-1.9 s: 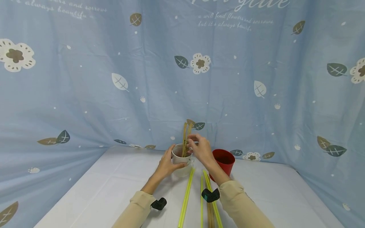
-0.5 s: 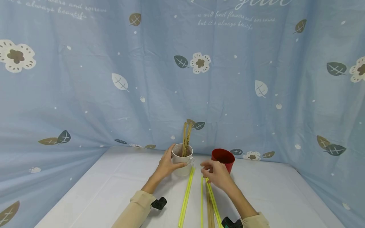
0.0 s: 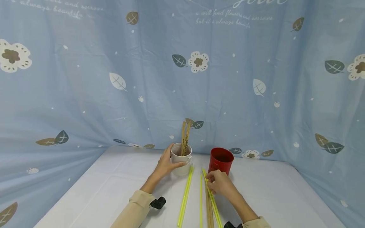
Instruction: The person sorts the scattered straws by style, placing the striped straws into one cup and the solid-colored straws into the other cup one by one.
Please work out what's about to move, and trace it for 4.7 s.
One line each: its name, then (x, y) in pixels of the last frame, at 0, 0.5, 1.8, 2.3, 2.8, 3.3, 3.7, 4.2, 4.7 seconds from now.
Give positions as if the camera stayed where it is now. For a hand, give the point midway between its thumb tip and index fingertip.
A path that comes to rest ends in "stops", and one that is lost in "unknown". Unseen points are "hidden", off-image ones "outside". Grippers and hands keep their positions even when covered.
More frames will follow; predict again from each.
brown paper-wrapped straw: (210, 205) (210, 205) (210, 205) (210, 204) (211, 204) (211, 203) (212, 201) (211, 197) (212, 195)
yellow straw: (212, 199) (210, 200) (208, 200) (208, 200) (210, 197) (210, 196) (210, 194) stops
yellow straw: (214, 200) (217, 203) (229, 209) (226, 202) stops

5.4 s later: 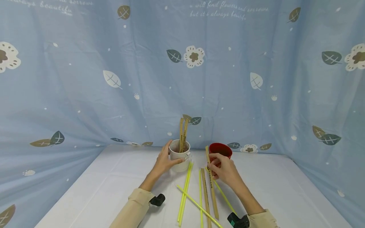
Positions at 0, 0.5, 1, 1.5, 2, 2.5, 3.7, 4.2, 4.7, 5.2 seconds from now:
brown paper-wrapped straw: (212, 181) (213, 177) (212, 167) (207, 150) (199, 126) (188, 126) (182, 137) (180, 137) (175, 137) (175, 137)
right hand: (207, 163) (209, 159) (210, 152) (208, 137) (201, 117) (190, 118) (179, 135) (178, 139) (176, 138) (181, 140)

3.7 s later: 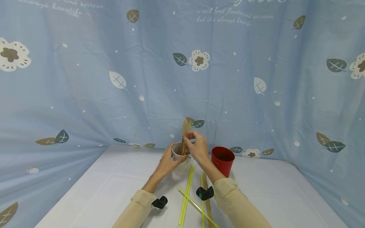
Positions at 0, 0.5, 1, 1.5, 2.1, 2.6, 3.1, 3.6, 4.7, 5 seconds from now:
brown paper-wrapped straw: (185, 139) (183, 139) (178, 138) stops
right hand: (183, 137) (182, 140) (180, 140) (185, 141) (194, 159) (198, 172) (201, 175) (203, 180) (204, 190) (205, 190)

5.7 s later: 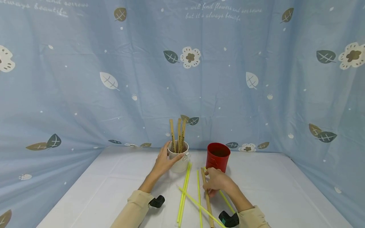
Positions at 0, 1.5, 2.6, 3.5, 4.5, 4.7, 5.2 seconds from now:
brown paper-wrapped straw: (208, 198) (211, 188) (205, 167) (194, 127) (189, 130) (189, 131) (188, 134)
right hand: (203, 184) (205, 175) (200, 157) (193, 124) (187, 128) (187, 129) (185, 134)

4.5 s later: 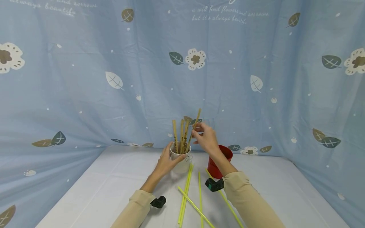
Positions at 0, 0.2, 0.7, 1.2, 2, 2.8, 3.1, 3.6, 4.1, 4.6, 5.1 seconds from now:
brown paper-wrapped straw: (193, 131) (193, 132) (191, 135) (189, 137) stops
right hand: (191, 129) (190, 131) (188, 135) (186, 140) (187, 139) (192, 134) (198, 137) (211, 143) (222, 143) (225, 144) (222, 149)

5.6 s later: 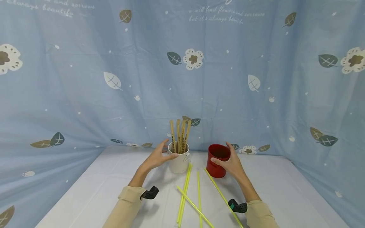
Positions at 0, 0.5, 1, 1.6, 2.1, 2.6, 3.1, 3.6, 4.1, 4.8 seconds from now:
yellow straw: (195, 208) (195, 208) (195, 208) (195, 208) (197, 206) (199, 208) (200, 208) (195, 204) (195, 203) (195, 200)
left hand: (171, 147) (174, 139) (188, 153) (183, 187) (188, 190) (195, 186) (197, 196) (196, 195) (199, 190) (199, 183)

